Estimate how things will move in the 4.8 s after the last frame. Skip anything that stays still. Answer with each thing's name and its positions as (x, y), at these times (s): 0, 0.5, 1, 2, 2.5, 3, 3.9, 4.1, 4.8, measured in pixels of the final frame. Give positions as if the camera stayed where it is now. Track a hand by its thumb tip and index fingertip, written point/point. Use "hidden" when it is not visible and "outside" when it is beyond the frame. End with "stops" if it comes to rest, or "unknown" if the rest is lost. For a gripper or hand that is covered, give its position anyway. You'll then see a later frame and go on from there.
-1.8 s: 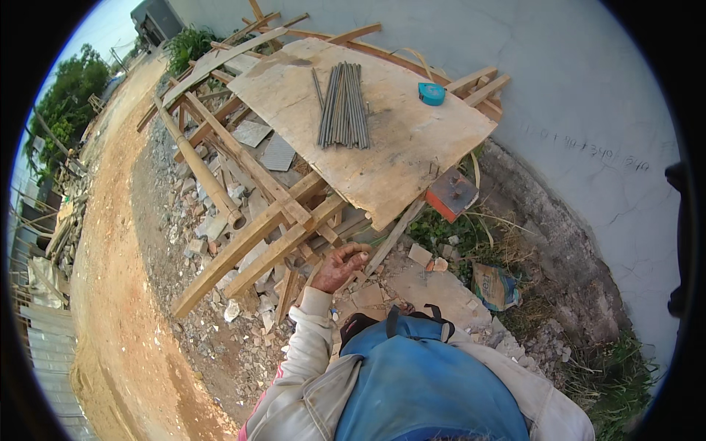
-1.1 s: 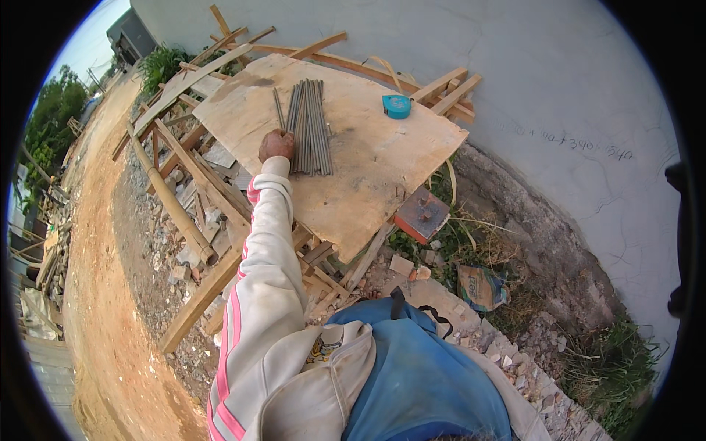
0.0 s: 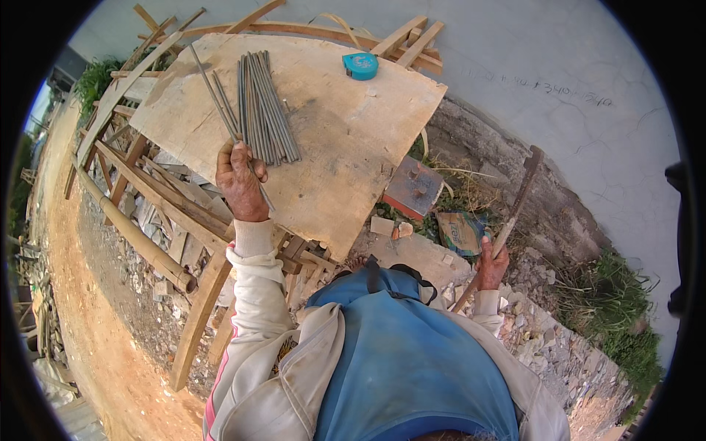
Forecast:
steel rebar rod: (228, 125) (424, 140) (425, 181) (415, 180) (421, 189) (424, 193) (428, 196) (429, 198) (423, 196)
long rusty rebar bending lever: (504, 234) (490, 224) (500, 229) (492, 212) (480, 209) (488, 203) (487, 180) (486, 185) (490, 180)
left hand: (243, 145)/(248, 138) (461, 226)/(459, 224) (412, 205)/(408, 194) (391, 178)/(378, 154) (396, 173)/(376, 149) (398, 169)/(370, 143) stops
right hand: (486, 237)/(483, 246) (466, 238)/(461, 229) (478, 247)/(475, 244) (478, 233)/(476, 231) (466, 238)/(465, 236) (488, 229)/(491, 227) (497, 189)/(498, 184) (496, 195)/(500, 188) (551, 189)/(558, 195)

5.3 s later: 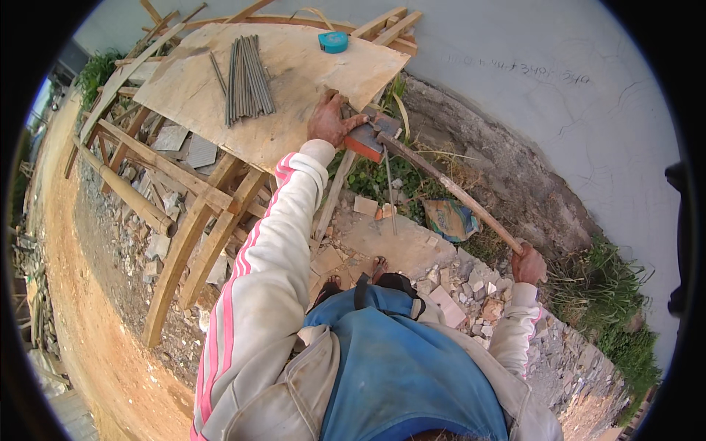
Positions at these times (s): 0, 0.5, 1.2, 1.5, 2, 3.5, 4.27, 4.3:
steel rebar rod: (385, 149) (389, 147) (395, 140) (382, 145) (368, 151) (356, 154) (358, 153) (362, 152)
long rusty rebar bending lever: (460, 193) (462, 204) (452, 211) (442, 220) (415, 240) (396, 266) (367, 270) (367, 271)
left hand: (366, 120)/(346, 101) (369, 118)/(351, 99) (374, 216)/(361, 195) (355, 211)/(345, 199) (327, 193)/(322, 179) (327, 178)/(321, 170) (311, 175)/(311, 163) (314, 177)/(311, 165)
right hand: (518, 246)/(522, 249) (507, 275)/(512, 278) (481, 288)/(492, 294) (462, 302)/(476, 312) (415, 324)/(426, 333) (396, 351)/(395, 340) (350, 357)/(357, 344) (353, 356)/(361, 342)

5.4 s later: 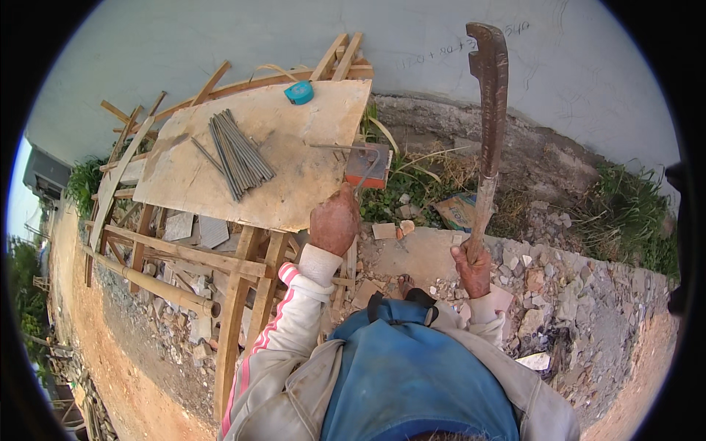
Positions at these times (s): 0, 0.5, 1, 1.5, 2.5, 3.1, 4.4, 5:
steel rebar rod: (377, 155) (353, 131) (352, 152) (353, 157) (358, 164) (355, 159) (361, 157) (361, 159)
long rusty rebar bending lever: (489, 176) (434, 105) (391, 129) (408, 139) (433, 143) (413, 136) (458, 145) (457, 144)
left hand: (350, 200)/(344, 195) (330, 200)/(333, 199) (334, 204)/(327, 200) (334, 212)/(323, 207) (321, 231)/(314, 228) (332, 212)/(322, 201) (345, 177)/(342, 167) (345, 177)/(343, 168)
right hand: (451, 250)/(457, 258) (437, 162)/(433, 150) (410, 171)/(413, 175) (416, 180)/(419, 185) (424, 193)/(428, 197) (420, 188)/(424, 191) (482, 143)/(489, 136) (473, 134)/(484, 133)

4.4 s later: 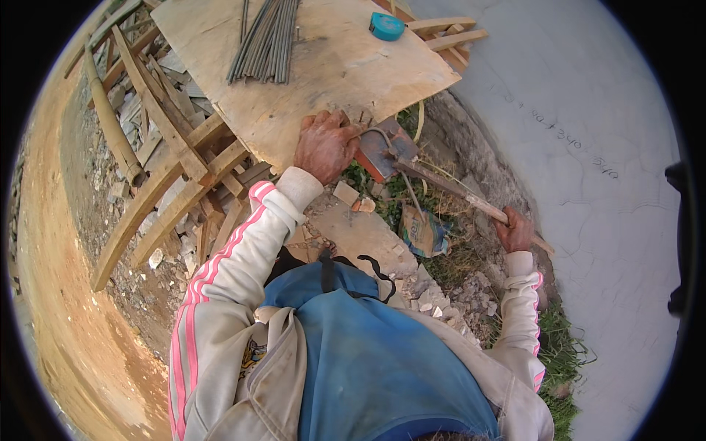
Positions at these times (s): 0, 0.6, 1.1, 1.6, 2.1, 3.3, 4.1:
steel rebar rod: (385, 136) (384, 137) (387, 142) (392, 142) (397, 142) (400, 142) (403, 143)
long rusty rebar bending lever: (474, 200) (474, 196) (471, 206) (459, 243) (473, 247) (436, 260) (424, 267)
right hand: (494, 218)/(506, 220) (494, 204)/(503, 211) (492, 219)/(496, 220) (472, 275)/(480, 275) (499, 311)/(508, 312) (438, 349)/(450, 356) (415, 356)/(426, 366)

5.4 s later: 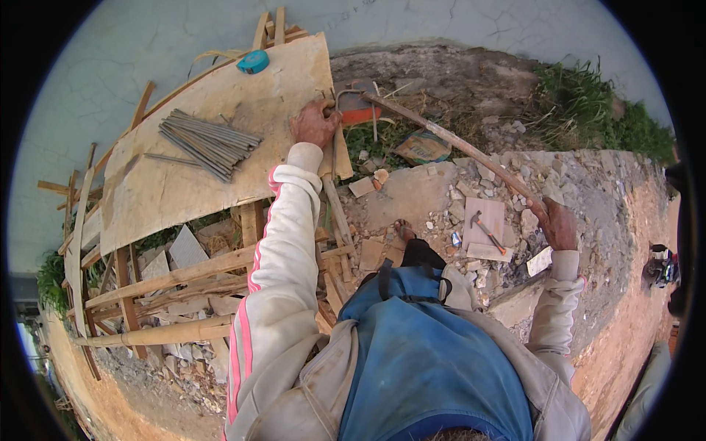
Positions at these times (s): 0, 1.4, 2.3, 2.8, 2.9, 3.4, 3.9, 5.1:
steel rebar rod: (357, 92) (356, 94) (323, 97) (326, 90) (326, 97) (330, 103) stops
long rusty rebar bending lever: (468, 149) (449, 94) (355, 59) (334, 54) (332, 65) (334, 73) (380, 36) (417, 77)
left hand: (339, 115)/(330, 102) (372, 116)/(364, 120) (336, 119)/(331, 115) (319, 115)/(322, 124) (319, 123)/(315, 130) (320, 123)/(314, 124) (321, 117)/(317, 120) (321, 116)/(317, 118)
right hand: (529, 201)/(543, 208) (503, 180)/(514, 189) (388, 113)/(391, 119) (393, 94)/(396, 99) (392, 96)/(394, 98) (391, 101)/(392, 102) (427, 83)/(430, 87) (438, 72)/(438, 67)

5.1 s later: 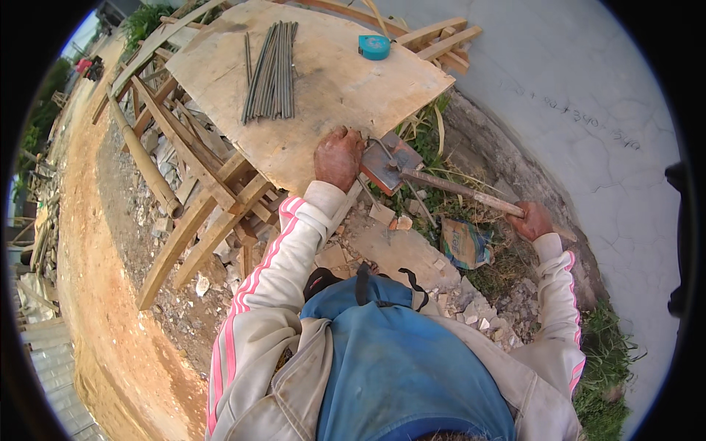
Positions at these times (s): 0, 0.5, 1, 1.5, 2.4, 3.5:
steel rebar rod: (379, 142) (383, 148) (380, 143) (382, 143) (388, 139) (398, 149)
long rusty rebar bending lever: (488, 201) (487, 185) (489, 194) (494, 193) (474, 246) (454, 285)
left hand: (361, 144)/(356, 142) (363, 144)/(356, 144) (358, 144)/(356, 141) (365, 142)/(358, 141) (370, 139)/(363, 135) (383, 193)/(373, 139)
right hand: (507, 217)/(514, 214) (506, 193)/(518, 193) (509, 203)/(518, 204) (513, 203)/(522, 203) (477, 273)/(492, 279) (444, 301)/(459, 315)

